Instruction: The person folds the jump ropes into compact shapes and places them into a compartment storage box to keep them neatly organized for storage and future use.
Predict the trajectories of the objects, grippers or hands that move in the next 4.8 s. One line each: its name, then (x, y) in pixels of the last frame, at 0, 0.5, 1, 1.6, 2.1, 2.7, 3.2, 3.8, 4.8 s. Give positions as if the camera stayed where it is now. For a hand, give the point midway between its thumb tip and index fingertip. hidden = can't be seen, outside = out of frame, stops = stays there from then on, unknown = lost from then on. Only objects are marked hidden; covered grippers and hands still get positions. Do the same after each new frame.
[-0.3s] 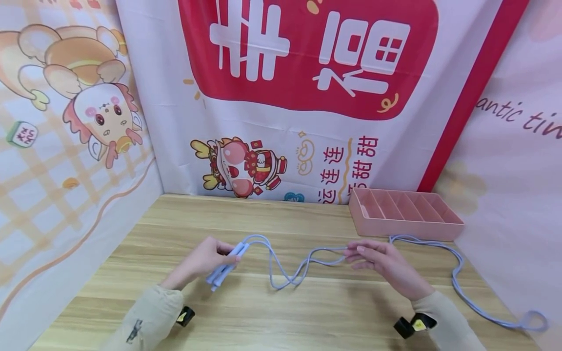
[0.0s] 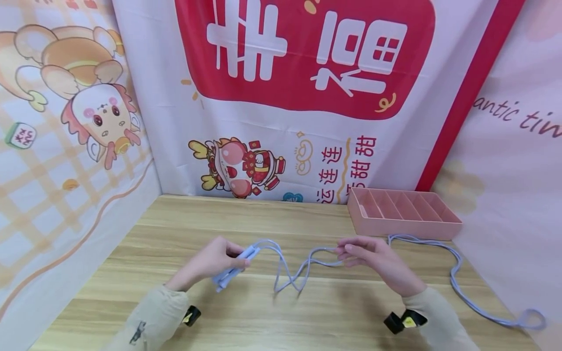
light blue jump rope: (309, 258) (303, 260) (298, 257) (300, 257) (305, 242) (304, 242) (303, 243) (303, 236) (290, 222)
left hand: (247, 261) (280, 271) (285, 267) (286, 265) (281, 257) (288, 263) (287, 262) (288, 255) (292, 233)
right hand: (338, 245) (302, 251) (292, 262) (299, 261) (316, 243) (315, 238) (313, 239) (327, 230) (320, 237)

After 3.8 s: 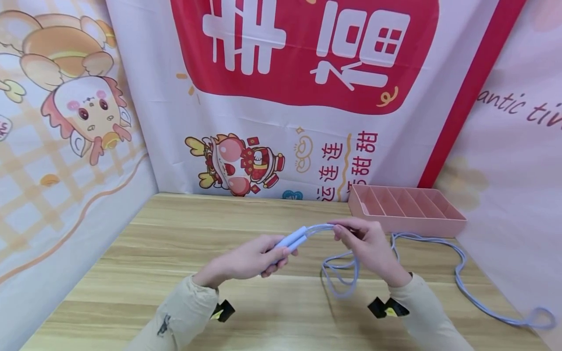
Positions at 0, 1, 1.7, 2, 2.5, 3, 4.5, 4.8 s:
light blue jump rope: (303, 234) (290, 220) (307, 230) (309, 233) (308, 240) (306, 233) (303, 246) (305, 254)
left hand: (288, 254) (292, 230) (302, 250) (306, 254) (302, 260) (301, 256) (287, 259) (296, 263)
right hand: (329, 227) (322, 235) (316, 238) (317, 238) (312, 242) (311, 240) (306, 268) (308, 263)

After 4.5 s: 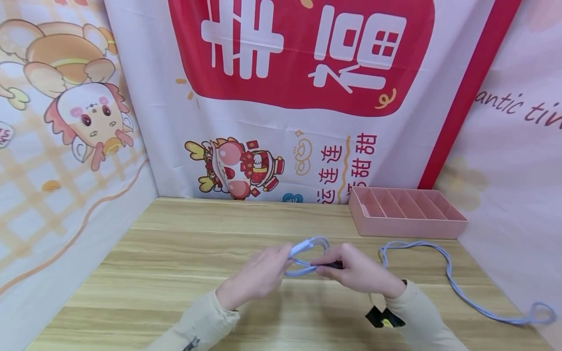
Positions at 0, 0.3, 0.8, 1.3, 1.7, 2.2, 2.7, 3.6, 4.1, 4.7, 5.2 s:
light blue jump rope: (304, 248) (306, 256) (304, 261) (304, 268) (311, 281) (314, 261) (306, 245) (294, 234) (295, 241) (299, 254) (298, 257)
left hand: (288, 261) (297, 264) (300, 263) (303, 273) (304, 293) (310, 275) (306, 249) (296, 236) (295, 245) (297, 256) (292, 262)
right hand: (307, 270) (309, 264) (309, 262) (307, 263) (311, 268) (317, 251) (310, 252) (299, 262) (305, 263) (302, 268) (301, 270)

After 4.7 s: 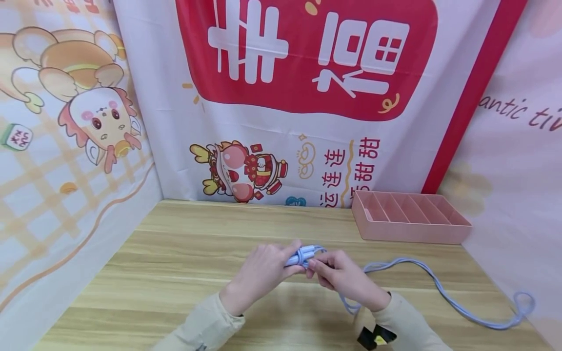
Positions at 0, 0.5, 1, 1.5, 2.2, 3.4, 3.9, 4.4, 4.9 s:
light blue jump rope: (301, 255) (300, 258) (300, 268) (301, 270) (301, 277) (313, 277) (313, 269) (311, 262) (302, 252)
left hand: (299, 257) (295, 264) (291, 271) (294, 274) (296, 279) (312, 279) (316, 267) (318, 261) (310, 253)
right hand: (304, 269) (304, 272) (304, 273) (303, 275) (306, 274) (315, 257) (316, 256) (316, 266) (310, 265)

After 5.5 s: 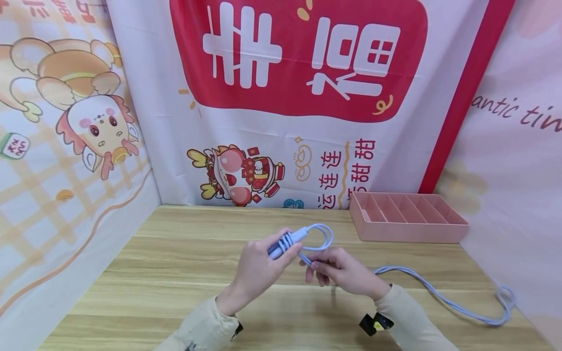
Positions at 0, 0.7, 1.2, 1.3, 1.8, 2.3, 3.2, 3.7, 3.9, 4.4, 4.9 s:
light blue jump rope: (288, 242) (284, 242) (283, 248) (284, 251) (289, 258) (293, 264) (294, 272) (293, 274) (293, 277) (289, 276) (294, 276)
left hand: (295, 241) (286, 242) (285, 248) (286, 250) (288, 259) (291, 268) (286, 276) (285, 278) (285, 281) (283, 280) (289, 280)
right hand: (301, 264) (301, 265) (305, 264) (305, 264) (306, 263) (302, 268) (301, 273) (300, 273) (300, 275) (303, 266) (307, 260)

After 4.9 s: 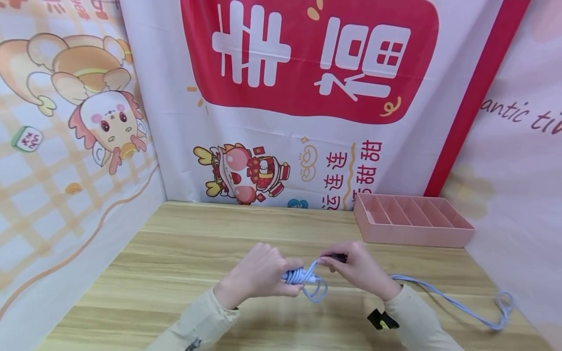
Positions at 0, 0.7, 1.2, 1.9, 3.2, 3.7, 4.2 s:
light blue jump rope: (300, 277) (306, 281) (310, 290) (310, 275) (289, 240) stops
left hand: (296, 280) (310, 277) (314, 290) (319, 276) (300, 240) (294, 241) (291, 242)
right hand: (314, 261) (310, 264) (311, 268) (312, 263) (305, 266) (303, 271) (306, 268)

